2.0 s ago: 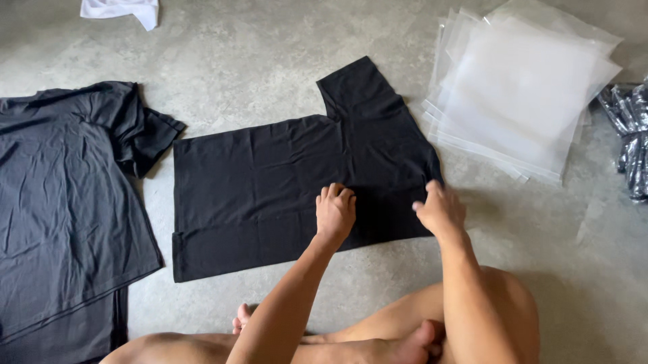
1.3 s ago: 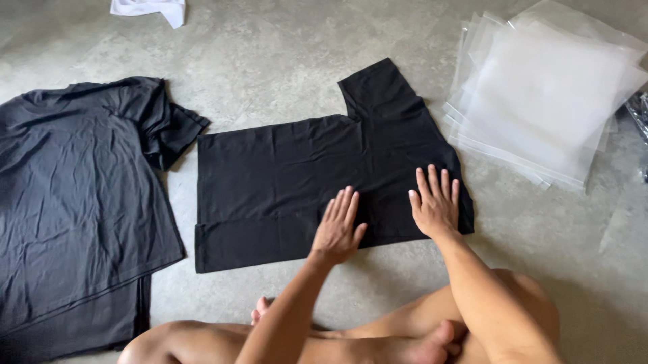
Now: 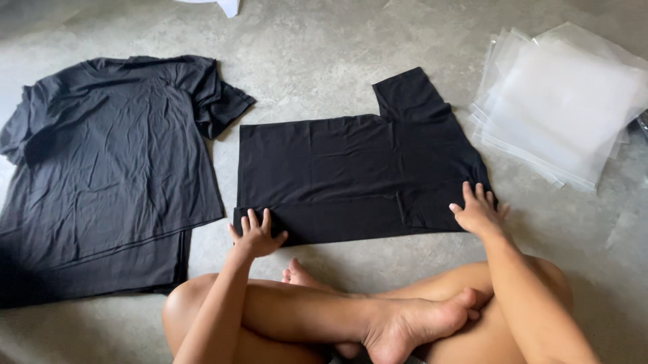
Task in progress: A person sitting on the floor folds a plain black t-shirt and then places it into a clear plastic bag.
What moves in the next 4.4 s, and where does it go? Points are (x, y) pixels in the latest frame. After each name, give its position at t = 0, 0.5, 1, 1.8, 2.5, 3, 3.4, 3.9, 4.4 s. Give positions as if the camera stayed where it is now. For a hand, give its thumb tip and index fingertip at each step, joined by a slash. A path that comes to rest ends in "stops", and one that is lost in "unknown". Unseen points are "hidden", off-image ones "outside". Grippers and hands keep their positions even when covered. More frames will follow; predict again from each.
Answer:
black t-shirt: (362, 176) (358, 174) (364, 173) (356, 195) (353, 190) (360, 191) stops
left hand: (287, 233)/(266, 212) (254, 148)/(259, 126) (245, 141)/(249, 138) (241, 197)/(248, 193) (287, 178)/(276, 154) (277, 185)/(255, 166) (383, 222)/(398, 212) (419, 208)/(416, 211) (411, 167)/(387, 158)
right hand: (455, 201)/(467, 181) (421, 112)/(416, 95) (418, 101)/(423, 93) (443, 212)/(440, 199) (405, 175)/(401, 157) (438, 155)/(444, 140) (463, 223)/(484, 210) (474, 202)/(465, 200) (476, 168)/(475, 160)

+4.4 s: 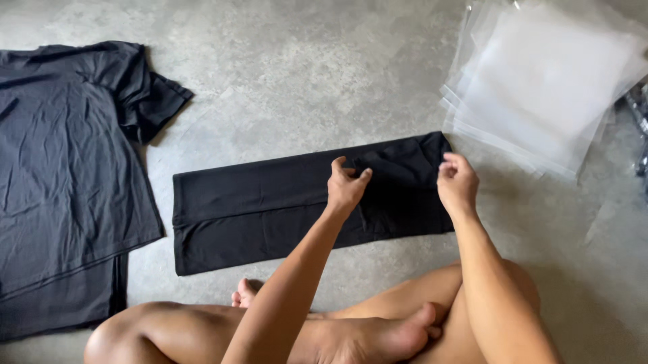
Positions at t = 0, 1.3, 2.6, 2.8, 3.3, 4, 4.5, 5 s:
black t-shirt: (316, 203) (325, 204) (318, 204) (318, 204) (322, 202) (336, 198) (379, 194) (381, 195)
left hand: (369, 172)/(343, 160) (385, 197)/(383, 167) (166, 197)/(154, 185) (174, 191)/(159, 177) (185, 181)/(177, 171) (204, 163)/(206, 149) (376, 138)/(381, 130) (427, 129)/(429, 127)
right hand: (445, 165)/(445, 156) (387, 183)/(387, 159) (369, 192)/(371, 162) (282, 241)/(275, 228) (206, 274)/(208, 267) (250, 256)/(248, 249) (420, 220)/(424, 200) (451, 208)/(466, 205)

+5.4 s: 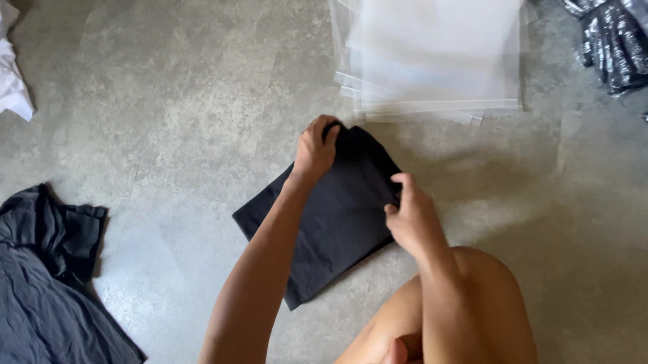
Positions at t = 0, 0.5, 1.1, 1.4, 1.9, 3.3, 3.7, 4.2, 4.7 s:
black t-shirt: (326, 212) (334, 215) (299, 221) (247, 249) (247, 242) (270, 254) stops
left hand: (338, 127)/(338, 123) (327, 175)/(316, 154) (247, 252)/(226, 231) (213, 296)/(182, 301) (245, 305)/(224, 281) (212, 269)/(179, 256) (204, 253)/(180, 235) (270, 311)/(243, 284) (303, 359)/(267, 304)
right hand: (390, 207)/(397, 179) (407, 201)/(416, 193) (370, 219)/(375, 202) (314, 255)/(306, 235) (246, 312)/(239, 281) (234, 230)/(225, 205) (219, 233)/(203, 214) (242, 308)/(233, 280) (275, 292)/(268, 260)

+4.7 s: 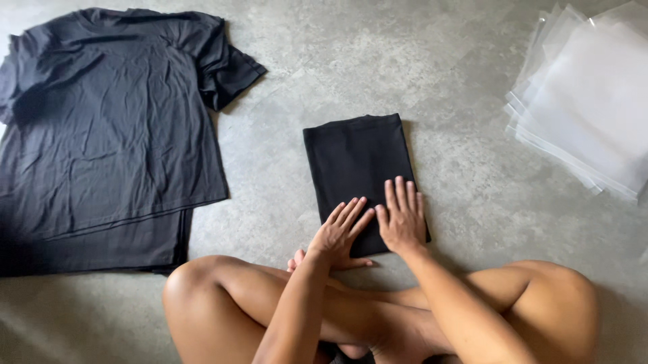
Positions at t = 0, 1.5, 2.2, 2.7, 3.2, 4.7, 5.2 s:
black t-shirt: (364, 184) (358, 176) (420, 162) (404, 178) (401, 178) (384, 189) (383, 181)
left hand: (370, 269)/(373, 210) (377, 160)/(363, 161) (373, 142)/(370, 137) (360, 218)/(367, 188) (374, 239)/(366, 208) (377, 155)/(375, 128) (378, 171)/(372, 141)
right hand: (378, 208)/(387, 181) (378, 194)/(379, 186) (453, 151)/(452, 153) (446, 172)/(456, 158) (404, 193)/(416, 170) (378, 151)/(381, 128) (382, 174)/(388, 147)

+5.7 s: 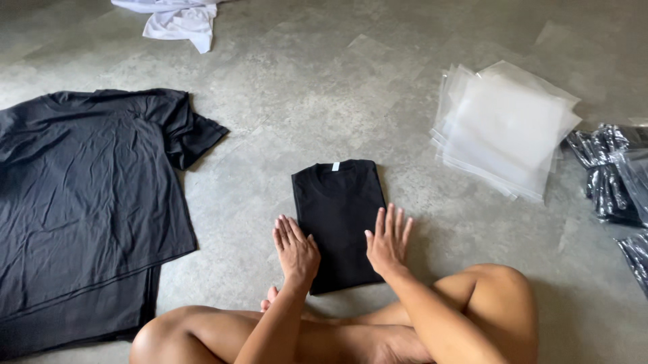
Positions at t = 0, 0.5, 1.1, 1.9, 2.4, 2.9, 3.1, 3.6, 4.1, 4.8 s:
black t-shirt: (341, 224) (341, 224) (341, 224) (341, 224) (341, 224) (341, 224) (341, 224) (341, 224) (327, 222) (264, 225)
clear plastic bag: hidden hidden hidden hidden hidden (510, 125) (510, 125) (529, 140) (520, 146) (385, 171)
clear plastic bag: hidden hidden hidden hidden hidden hidden hidden (503, 153) (489, 157) (379, 174)
left hand: (312, 237)/(291, 218) (347, 252)/(329, 229) (334, 241)/(324, 217) (320, 250)/(305, 227) (322, 246)/(300, 222) (347, 256)/(334, 225) (350, 256)/(331, 231) (427, 209)/(418, 187) (381, 247)/(372, 216) (314, 237)/(301, 209)
right hand: (366, 232)/(380, 209) (343, 249)/(348, 223) (337, 236)/(342, 212) (357, 240)/(366, 218) (354, 249)/(365, 219) (458, 190)/(474, 170) (462, 185)/(483, 170) (448, 188)/(447, 186) (430, 190)/(429, 195) (358, 233)/(357, 234)

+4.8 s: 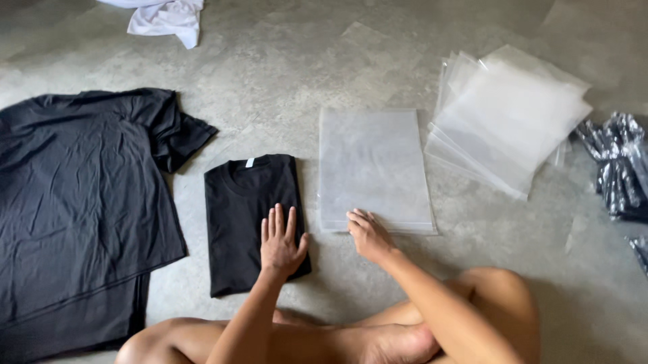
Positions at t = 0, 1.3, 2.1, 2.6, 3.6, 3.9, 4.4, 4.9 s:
clear plastic bag: (373, 170) (350, 165) (354, 164) (351, 163) (405, 203) (406, 190) (380, 175) (367, 174)
clear plastic bag: (373, 170) (352, 166) (354, 165) (351, 164) (448, 200) (454, 207) (507, 174) (525, 161)
left hand: (306, 236)/(292, 208) (316, 233)/(315, 237) (325, 236)/(319, 239) (320, 233)/(320, 232) (354, 228)/(350, 218) (369, 216)/(363, 189) (349, 207)/(341, 181) (339, 218)/(342, 198)
right hand: (352, 231)/(351, 232) (406, 219)/(423, 204) (420, 211)/(419, 205) (415, 211)/(422, 198) (506, 185)/(514, 177) (510, 193)/(517, 186) (550, 211)/(573, 229) (502, 198)/(547, 206)

